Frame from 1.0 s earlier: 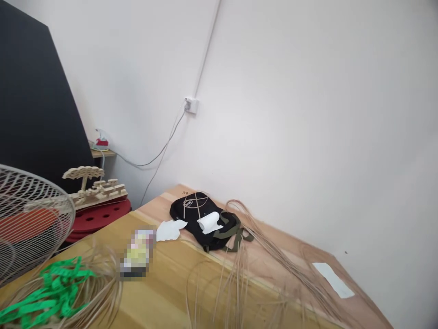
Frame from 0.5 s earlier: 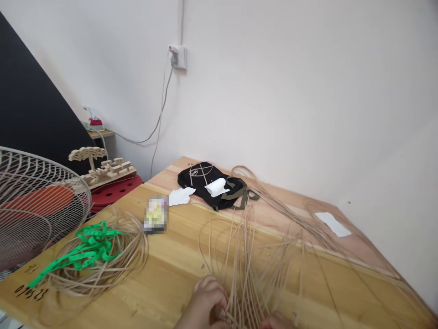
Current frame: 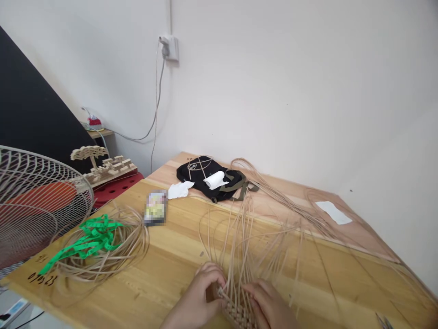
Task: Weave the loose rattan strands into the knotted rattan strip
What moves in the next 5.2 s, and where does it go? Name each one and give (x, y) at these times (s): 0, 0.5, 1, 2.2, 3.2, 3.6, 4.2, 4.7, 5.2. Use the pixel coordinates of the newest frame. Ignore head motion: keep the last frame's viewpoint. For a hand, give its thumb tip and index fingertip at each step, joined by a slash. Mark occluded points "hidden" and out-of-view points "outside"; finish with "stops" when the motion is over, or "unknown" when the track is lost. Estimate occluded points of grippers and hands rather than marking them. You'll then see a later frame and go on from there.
knotted rattan strip with long loose strands: (240, 309) (236, 299) (236, 299) (233, 306) (233, 309) (242, 311) (242, 315) (241, 310) (240, 313)
left hand: (220, 308)/(224, 296) (226, 304)/(225, 293) (214, 308)/(228, 286) (228, 292)/(231, 299) (224, 288)/(232, 294) (222, 287)/(231, 293) (221, 289)/(228, 293) (226, 289)/(229, 296) (229, 296)/(231, 298)

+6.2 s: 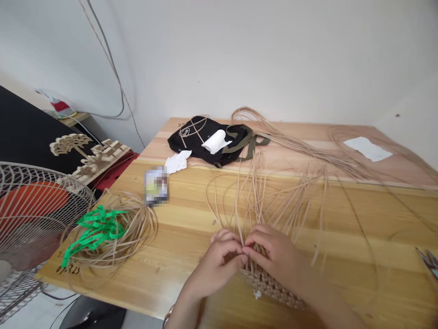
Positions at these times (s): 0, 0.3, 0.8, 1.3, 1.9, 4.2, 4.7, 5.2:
knotted rattan strip with long loose strands: (261, 280) (261, 279) (260, 279) (259, 278) (258, 278) hidden (253, 217) (247, 265)
left hand: (247, 257)/(246, 266) (242, 265)/(246, 266) (246, 264)/(247, 263) (246, 263)/(246, 264) (246, 263)/(247, 264) (175, 137)/(193, 134) (230, 210)/(231, 201) (242, 257)/(242, 245)
right hand: (246, 247)/(247, 253) (246, 248)/(244, 250) (253, 249)/(242, 252) (256, 256)/(248, 263) (254, 256)/(249, 266) unknown

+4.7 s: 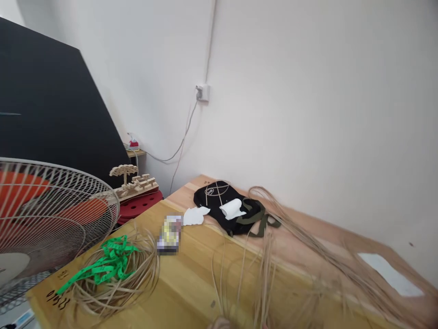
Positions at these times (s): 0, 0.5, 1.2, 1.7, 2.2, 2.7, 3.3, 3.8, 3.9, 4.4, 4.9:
knotted rattan strip with long loose strands: (260, 311) outside outside outside outside outside outside outside outside outside outside
left hand: (237, 290)/(239, 279) outside outside outside outside outside outside outside outside outside outside

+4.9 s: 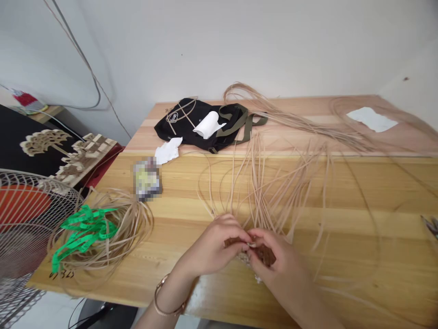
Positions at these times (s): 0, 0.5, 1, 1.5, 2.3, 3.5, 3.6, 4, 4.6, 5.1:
knotted rattan strip with long loose strands: (255, 257) (252, 250) (254, 252) (254, 252) (257, 253) (258, 254) (258, 253) (259, 253) (256, 247) (252, 246)
left hand: (251, 245)/(254, 248) (248, 231)/(251, 232) (251, 231)/(255, 230) (251, 231)/(256, 232) (255, 236)/(257, 237) (253, 231)/(254, 235) (253, 230)/(253, 234) (251, 231)/(252, 232) (249, 225)/(250, 232) (244, 230)/(248, 234)
right hand: (254, 250)/(245, 237) (262, 241)/(253, 238) (263, 240)/(257, 235) (263, 237)/(255, 234) (261, 235)/(257, 241) (278, 255)/(270, 257) (283, 260)/(273, 262) (286, 256)/(278, 257) (264, 241)/(256, 232) (252, 230)/(246, 232)

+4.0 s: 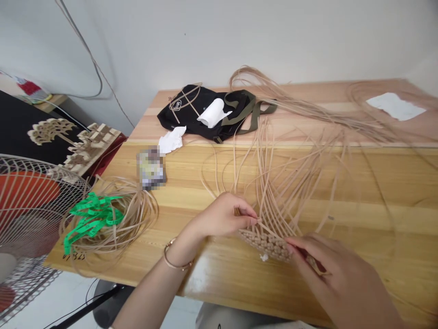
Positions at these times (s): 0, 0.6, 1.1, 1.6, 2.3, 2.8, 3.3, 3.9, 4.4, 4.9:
knotted rattan strip with long loose strands: (266, 244) (262, 238) (258, 237) (256, 237) (254, 236) stops
left hand: (257, 222)/(259, 223) (255, 216)/(256, 223) (250, 221)/(254, 224) (247, 222)/(252, 222) (251, 220)/(254, 224) (251, 220)/(253, 224) (248, 222)/(254, 219) (242, 223)/(247, 224) (233, 225)/(239, 224) (235, 227)/(244, 227)
right hand: (295, 248)/(286, 249) (271, 232)/(262, 224) (258, 221)/(252, 223) (257, 219)/(251, 221) (260, 226)/(252, 228) (258, 226)/(251, 225) (256, 221)/(249, 226) (255, 220)/(252, 229) stops

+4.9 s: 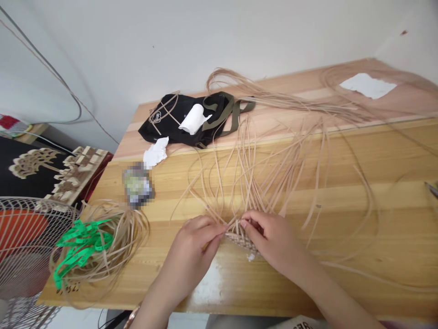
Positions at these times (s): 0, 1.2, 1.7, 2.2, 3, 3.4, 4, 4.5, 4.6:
knotted rattan strip with long loose strands: (241, 238) (244, 240) (250, 243) (252, 246) (252, 245) (252, 247) (242, 244) stops
left hand: (222, 233)/(232, 231) (241, 259)/(253, 266) (251, 239)/(244, 220) (247, 226)/(244, 225) (241, 224)/(241, 225) (237, 232)/(240, 226) (238, 228)/(240, 224) stops
right hand: (244, 222)/(243, 231) (244, 221)/(244, 234) (244, 223)/(247, 237) (247, 223)/(254, 242) (248, 219)/(248, 232) (248, 215)/(246, 224) (248, 249)/(240, 251) (255, 269)/(242, 275) (249, 270)/(237, 276)

